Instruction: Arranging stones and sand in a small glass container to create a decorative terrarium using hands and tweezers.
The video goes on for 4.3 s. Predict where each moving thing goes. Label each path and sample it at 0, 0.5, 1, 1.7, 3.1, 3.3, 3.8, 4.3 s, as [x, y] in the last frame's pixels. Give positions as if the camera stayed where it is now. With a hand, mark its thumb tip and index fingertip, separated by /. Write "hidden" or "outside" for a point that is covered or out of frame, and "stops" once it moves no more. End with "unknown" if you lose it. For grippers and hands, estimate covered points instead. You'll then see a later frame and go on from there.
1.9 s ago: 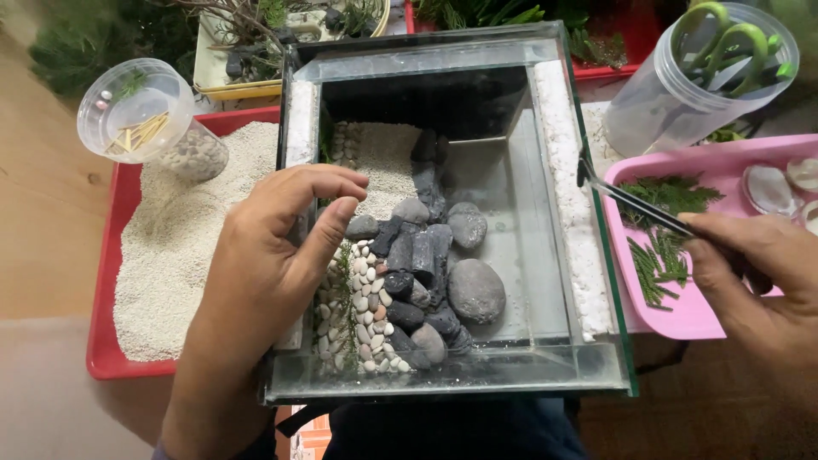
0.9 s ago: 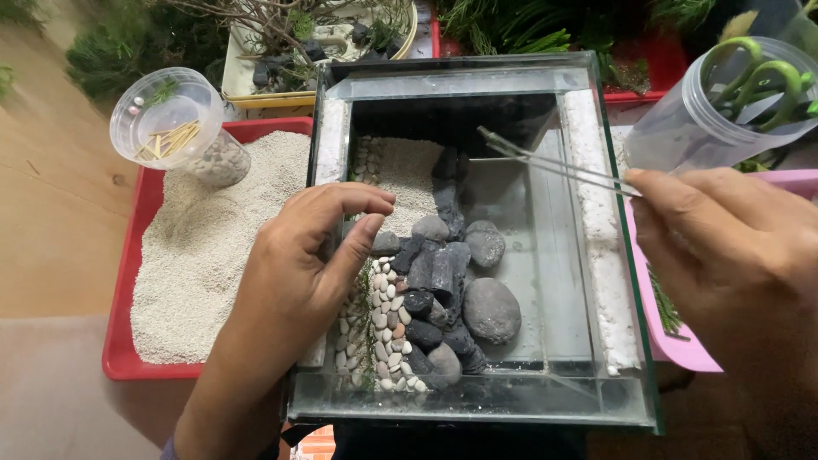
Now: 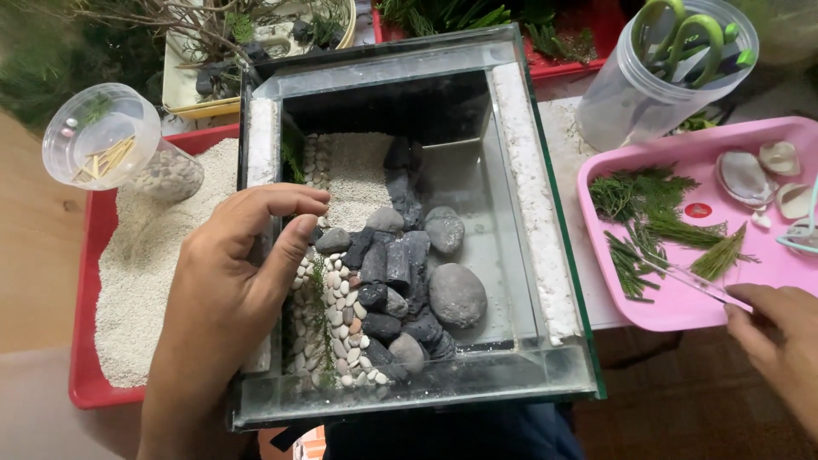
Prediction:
long metal tweezers: [690, 279] [709, 224] [692, 216] [698, 213] [574, 102] [480, 82] [410, 88] [421, 70]
left hand: [310, 219]/[322, 215] [309, 222]/[323, 217] [307, 226]/[320, 220] [308, 221]/[321, 216] [9, 174]/[17, 162] [34, 181]/[39, 173] [127, 188]/[132, 191] [144, 190]/[155, 202]
right hand: [729, 310]/[728, 291] [742, 251]/[747, 243] [723, 243]/[733, 253] [726, 250]/[730, 237] [610, 143]/[612, 96] [532, 116]/[525, 65] [452, 102]/[443, 70] [479, 89]/[456, 52]

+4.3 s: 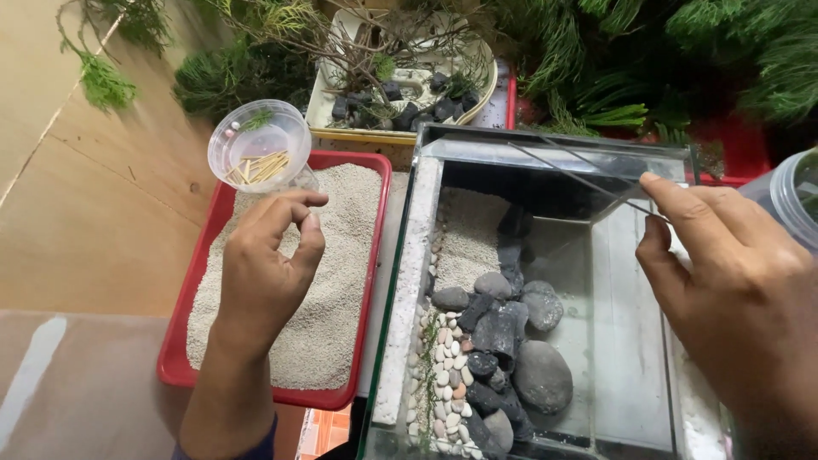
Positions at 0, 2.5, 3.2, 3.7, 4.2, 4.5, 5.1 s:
long metal tweezers: [601, 178] hidden [795, 374] [622, 246] [532, 173] [530, 178] [523, 186]
left hand: [311, 220]/[314, 231] [363, 263]/[362, 274] [357, 265]/[356, 282] [212, 280]/[240, 294] [188, 175]/[187, 177] [249, 126]/[241, 123] [261, 118]/[262, 119]

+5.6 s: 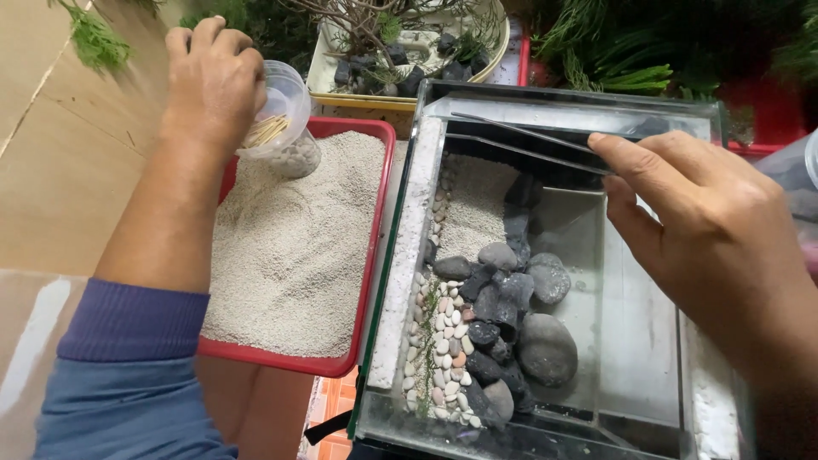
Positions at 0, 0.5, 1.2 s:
left hand: [258, 77]/[256, 70] [257, 92]/[261, 78] [258, 89]/[252, 88]

